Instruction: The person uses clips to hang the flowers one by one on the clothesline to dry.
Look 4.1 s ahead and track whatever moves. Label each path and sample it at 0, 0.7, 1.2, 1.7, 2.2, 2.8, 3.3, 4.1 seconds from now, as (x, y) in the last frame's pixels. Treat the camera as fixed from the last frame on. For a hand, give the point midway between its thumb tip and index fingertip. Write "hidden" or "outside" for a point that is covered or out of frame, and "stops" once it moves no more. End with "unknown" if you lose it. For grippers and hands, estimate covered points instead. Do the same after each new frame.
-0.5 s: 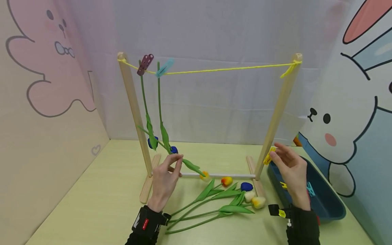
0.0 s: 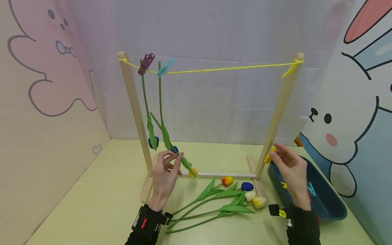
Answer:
yellow tulip: (173, 146) (178, 130) (179, 117) (180, 112) (179, 110) stops
yellow clothespin: (270, 155) (252, 136) (232, 113) (219, 102) (203, 74) (189, 62) (187, 64) (182, 67)
left hand: (178, 158) (181, 141) (182, 128) (183, 123) (182, 120) stops
right hand: (272, 149) (254, 134) (235, 113) (222, 103) (206, 74) (192, 56) (189, 55) (185, 57)

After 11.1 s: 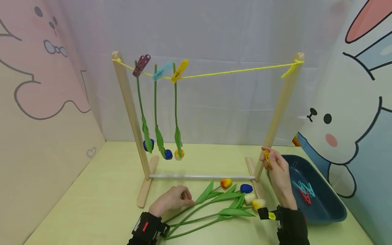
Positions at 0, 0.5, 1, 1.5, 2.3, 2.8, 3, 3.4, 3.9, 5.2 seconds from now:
red and yellow tulip: (192, 206) (192, 206) (191, 206) (191, 205) (187, 197) (184, 188) (184, 185) (183, 172) (183, 163) (167, 157)
left hand: (191, 203) (189, 210) (189, 211) (188, 209) (185, 201) (183, 192) (183, 188) (182, 176) (176, 165) (165, 158)

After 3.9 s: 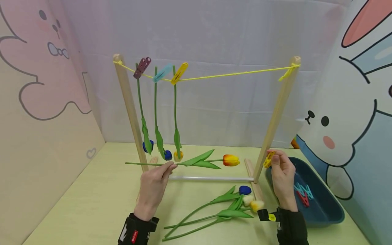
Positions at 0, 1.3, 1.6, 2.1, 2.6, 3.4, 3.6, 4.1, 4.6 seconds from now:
red and yellow tulip: (183, 164) (166, 157) (168, 151) (174, 142) (181, 134) (187, 127) (188, 123) (190, 120) (192, 117)
yellow clothespin: (268, 160) (266, 159) (264, 153) (260, 143) (253, 130) (243, 109) (240, 104) (233, 94) (227, 88)
left hand: (175, 166) (164, 159) (165, 153) (173, 144) (183, 137) (189, 128) (191, 126) (192, 123) (194, 119)
right hand: (269, 153) (266, 152) (264, 148) (261, 138) (253, 125) (241, 106) (238, 100) (231, 91) (224, 84)

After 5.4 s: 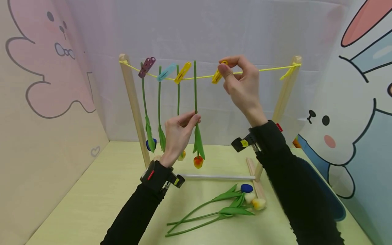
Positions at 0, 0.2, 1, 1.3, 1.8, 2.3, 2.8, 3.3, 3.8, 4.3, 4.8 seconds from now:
yellow clothespin: (219, 73) (218, 71) (204, 71) (203, 71) (201, 72) (199, 74) stops
left hand: (199, 115) (198, 115) (198, 113) (198, 113) (198, 113) (198, 113) (198, 113) (198, 114) (196, 113) (199, 127) (210, 170)
right hand: (219, 65) (218, 63) (206, 59) (205, 59) (204, 60) (202, 62) (202, 63) (202, 63) (205, 66) (217, 81) (237, 117)

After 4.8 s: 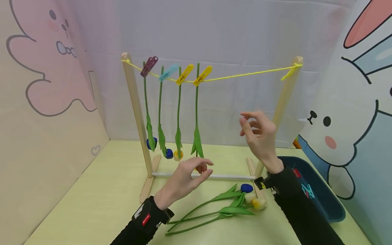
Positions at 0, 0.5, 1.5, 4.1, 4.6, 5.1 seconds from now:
red clothespin: (307, 198) (307, 198) (307, 198) (303, 196) (307, 198) (308, 190)
left hand: (212, 170) (210, 187) (202, 195) (201, 203) stops
right hand: (239, 118) (254, 141) (293, 160) (302, 196) (305, 193) (306, 186)

